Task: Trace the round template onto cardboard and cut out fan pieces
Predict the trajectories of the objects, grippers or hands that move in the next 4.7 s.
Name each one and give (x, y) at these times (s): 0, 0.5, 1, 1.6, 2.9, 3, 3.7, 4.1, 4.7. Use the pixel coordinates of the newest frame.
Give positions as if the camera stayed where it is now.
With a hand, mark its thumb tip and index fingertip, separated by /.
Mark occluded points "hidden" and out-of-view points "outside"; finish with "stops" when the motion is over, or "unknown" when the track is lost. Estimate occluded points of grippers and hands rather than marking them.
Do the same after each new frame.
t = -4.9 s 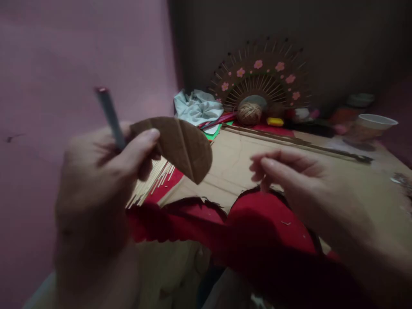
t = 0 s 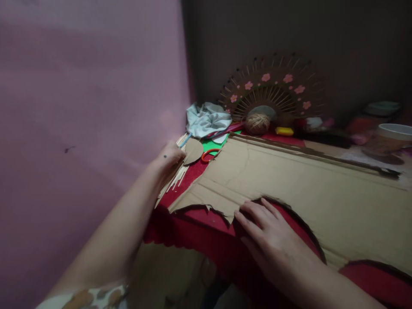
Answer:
semicircular cardboard template with red and white print: (192, 150) (193, 144) (209, 144) (256, 143) (223, 193) (223, 192) (221, 195) (221, 196) (216, 196)
light blue pen: (184, 142) (194, 146) (198, 145) (209, 141) (207, 182) (207, 182) (204, 181) (205, 181) (201, 171)
left hand: (188, 153)/(182, 155) (199, 158)/(190, 151) unknown
right hand: (246, 228)/(234, 216) (246, 230)/(233, 218) (247, 232)/(234, 218) (253, 171)/(234, 154) (240, 196)/(225, 188) (242, 196)/(227, 187) (241, 199)/(227, 190) (237, 200)/(227, 193) (224, 207)/(227, 197)

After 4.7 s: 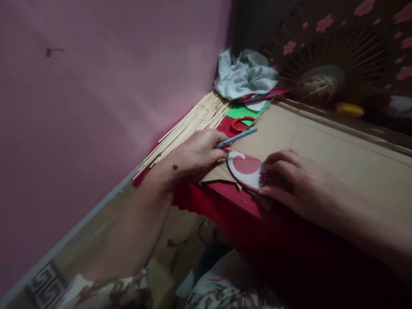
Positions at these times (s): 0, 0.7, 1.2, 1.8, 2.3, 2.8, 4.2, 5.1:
light blue pen: (236, 138) (235, 135) (234, 149) (235, 153) (238, 153) (238, 153) (244, 152) (242, 150)
left hand: (230, 155)/(233, 153) (228, 147)/(230, 150) (242, 163)/(231, 154) (240, 162)/(233, 152) (244, 162)/(236, 153) (245, 162)/(237, 152) (250, 177)/(236, 160) (247, 176)/(234, 158)
right hand: (260, 187)/(264, 177) (260, 186)/(259, 182) (244, 194)/(259, 166) (251, 193)/(266, 165) (253, 195)/(269, 167) (258, 194)/(265, 168) (279, 187)/(268, 177) (282, 179)/(263, 180)

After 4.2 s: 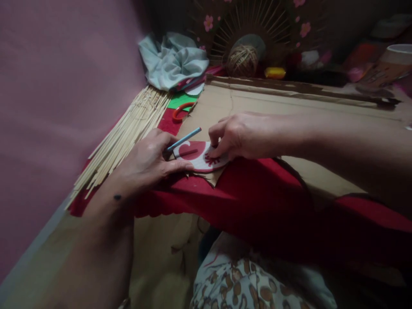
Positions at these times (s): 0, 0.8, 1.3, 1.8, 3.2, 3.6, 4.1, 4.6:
right hand: (216, 163)/(212, 157) (222, 154)/(208, 161) (232, 148)/(215, 161) (224, 153)/(218, 149) (222, 153)/(222, 153) (221, 152)/(222, 152) (237, 137)/(219, 146) (216, 112)/(226, 142)

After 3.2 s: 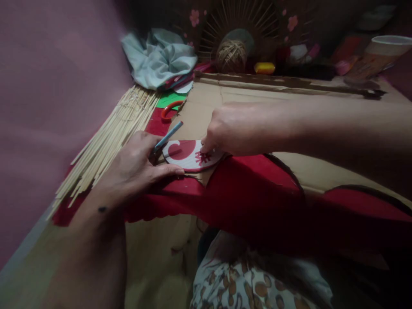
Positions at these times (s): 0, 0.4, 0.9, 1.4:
right hand: (212, 152)/(213, 152) (211, 151)/(213, 151) (227, 135)/(210, 145) (203, 109)/(216, 140)

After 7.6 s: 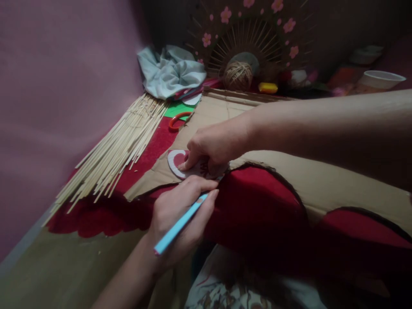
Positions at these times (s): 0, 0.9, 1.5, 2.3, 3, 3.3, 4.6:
light blue pen: (182, 223) (171, 231) (146, 211) (159, 198) (171, 221) (172, 240) (141, 221)
left hand: (214, 194)/(220, 189) (205, 202)/(214, 194) (189, 197)/(193, 195) (195, 187)/(199, 187) (206, 197)/(215, 191) (206, 205)/(214, 199) (188, 200)/(194, 199)
right hand: (214, 171)/(192, 176) (213, 171)/(187, 174) (213, 170)/(184, 173) stops

